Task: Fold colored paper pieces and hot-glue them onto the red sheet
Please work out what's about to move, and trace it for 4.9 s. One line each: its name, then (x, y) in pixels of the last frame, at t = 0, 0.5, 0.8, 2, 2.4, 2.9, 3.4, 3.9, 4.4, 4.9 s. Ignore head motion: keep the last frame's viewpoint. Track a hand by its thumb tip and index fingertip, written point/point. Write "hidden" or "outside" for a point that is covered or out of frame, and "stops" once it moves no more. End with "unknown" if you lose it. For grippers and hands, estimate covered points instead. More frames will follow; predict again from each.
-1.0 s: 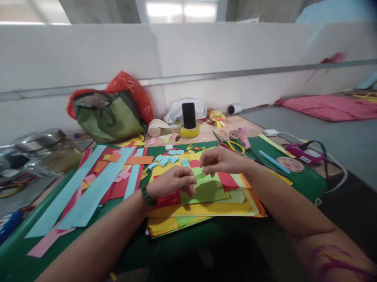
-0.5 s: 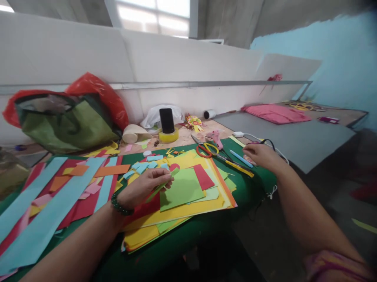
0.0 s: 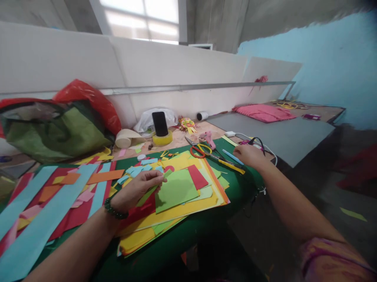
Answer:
red and yellow scissors: (199, 149) (199, 149) (199, 149) hidden (194, 163) (175, 173) (226, 188) (230, 203) (216, 213) (220, 210)
small green paper strip: (152, 189) (151, 189) (151, 189) (164, 179) (173, 188) (172, 187) (166, 184) (168, 188) stops
left hand: (169, 178)/(163, 184) (169, 178)/(162, 184) (169, 178)/(163, 184) (166, 183)/(165, 185) (174, 194)/(171, 197) (171, 189)/(166, 194) (159, 191)/(159, 193) (160, 193)/(159, 195) (163, 194)/(164, 195) (165, 194)/(164, 195)
right hand: (236, 153)/(236, 156) (217, 161)/(219, 161) (224, 163)/(226, 162) unknown

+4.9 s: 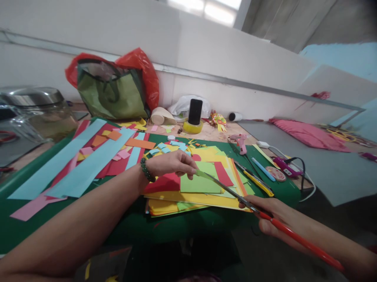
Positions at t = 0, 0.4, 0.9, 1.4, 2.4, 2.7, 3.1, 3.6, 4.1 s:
red and yellow scissors: (260, 213) (257, 211) (257, 210) (256, 210) (258, 195) (237, 154) (230, 154) (235, 154) (235, 154)
small green paper strip: (204, 174) (204, 174) (204, 174) (204, 175) (202, 172) (195, 155) (182, 160) (179, 172) (184, 149)
left hand: (199, 177)/(196, 177) (200, 176)/(197, 177) (200, 177)/(199, 177) (200, 177)/(198, 177) (201, 177)/(197, 177) (199, 161)/(201, 169) (195, 156)/(203, 165) (199, 166)/(203, 175) (186, 143)/(178, 143)
right hand: (252, 222)/(235, 205) (251, 218)/(236, 207) (250, 217)/(235, 208) (250, 217)/(237, 211) (242, 194)/(240, 193) (234, 154)/(234, 149) (227, 154)/(227, 148) (195, 156)/(191, 149) (193, 161)/(186, 151)

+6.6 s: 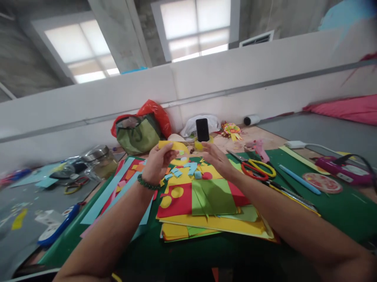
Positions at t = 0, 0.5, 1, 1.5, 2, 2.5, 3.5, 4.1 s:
long yellow paper strip: (176, 146) (182, 157) (178, 164) (184, 172) (176, 160) (135, 163) (141, 160) (141, 160)
small yellow paper piece: hidden hidden hidden hidden (198, 164) hidden hidden (196, 174)
left hand: (175, 143)/(171, 144) (166, 150)/(161, 152) (177, 153)/(179, 155) (182, 158)/(186, 161) (186, 161)/(190, 165) (138, 130)/(138, 130) (181, 158)/(177, 160) (200, 174)/(197, 180)
right hand: (202, 154)/(199, 145) (199, 165)/(197, 158) (195, 173)/(193, 171) (199, 180)/(198, 182) (195, 170)/(201, 174) (197, 166)/(198, 169) (201, 152)/(200, 153) (199, 167)/(198, 164)

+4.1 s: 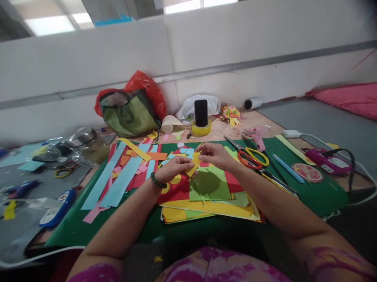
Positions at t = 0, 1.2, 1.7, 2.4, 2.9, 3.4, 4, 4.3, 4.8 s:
small green paper strip: (197, 188) (197, 188) (197, 188) (199, 190) (199, 190) (198, 190) (198, 188) (197, 186) (196, 173)
small yellow paper piece: (194, 164) (193, 160) (182, 156) (176, 150) (179, 152) (183, 156) (185, 159) (185, 160) (187, 162)
left hand: (199, 165)/(195, 170) (194, 163)/(191, 168) (184, 150)/(183, 154) (179, 146)/(177, 152) (184, 150)/(182, 153) (185, 151)/(184, 158) (188, 153)/(183, 161) stops
right hand: (198, 158)/(196, 153) (196, 154)/(197, 156) (197, 185)/(193, 169) (197, 185)/(191, 167) (197, 186)/(191, 171) (195, 187)/(193, 172) (197, 186)/(191, 176) (198, 185)/(194, 181) (198, 167)/(193, 154)

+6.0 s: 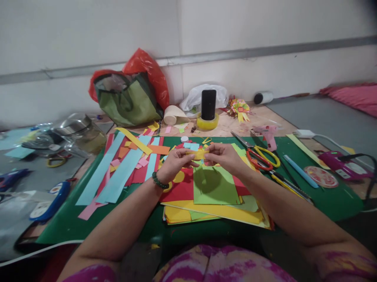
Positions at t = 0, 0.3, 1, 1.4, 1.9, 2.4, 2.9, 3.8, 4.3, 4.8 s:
small yellow paper piece: (200, 155) (199, 155) (202, 158) (201, 163) (202, 166) (202, 168) (202, 169) (201, 171) (202, 170) (203, 166)
left hand: (201, 155)/(196, 156) (196, 157)/(198, 152) (200, 160)/(199, 166) (203, 162)/(200, 170) (207, 171)/(198, 174) (205, 169)/(200, 175) (205, 170)/(200, 176) (208, 171)/(201, 177) (207, 173)/(199, 177) (204, 168)/(197, 171)
right hand: (202, 157)/(205, 155) (205, 155)/(204, 151) (205, 151)/(202, 156) (199, 161)/(203, 160) (200, 162)/(204, 163) (200, 166)/(205, 164) (201, 170)/(206, 165) (202, 171)/(204, 165) (202, 173)/(206, 167) (225, 162)/(229, 158)

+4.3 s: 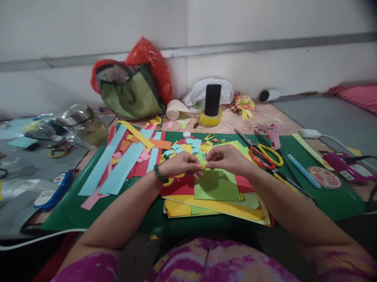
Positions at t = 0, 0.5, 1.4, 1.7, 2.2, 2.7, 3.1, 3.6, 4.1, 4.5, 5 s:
red and yellow scissors: (260, 153) (261, 149) (261, 143) (320, 139) (277, 200) (269, 202) (272, 199) (230, 168) (229, 171) (228, 169) (231, 171)
small yellow paper piece: (204, 165) (205, 161) (207, 160) (207, 160) (209, 166) (208, 168) (208, 168) (214, 183) (218, 185) (218, 186) (216, 183)
left hand: (209, 169)/(200, 173) (206, 163)/(199, 166) (206, 162)/(199, 166) (206, 162)/(201, 164) (209, 168)/(201, 171) (209, 172)/(203, 173) (208, 172)/(202, 173) (217, 190)/(210, 188) (221, 187)/(215, 190) (220, 186)/(214, 189) (221, 183)/(212, 185)
right hand: (203, 168)/(208, 163) (228, 158)/(232, 155) (268, 153)/(267, 142) (287, 149)/(290, 128) (265, 210)/(246, 184) (258, 215)/(241, 190) (257, 207)/(244, 188) (218, 184)/(212, 169) (215, 183)/(211, 171) (215, 184)/(210, 168) (220, 183)/(214, 166)

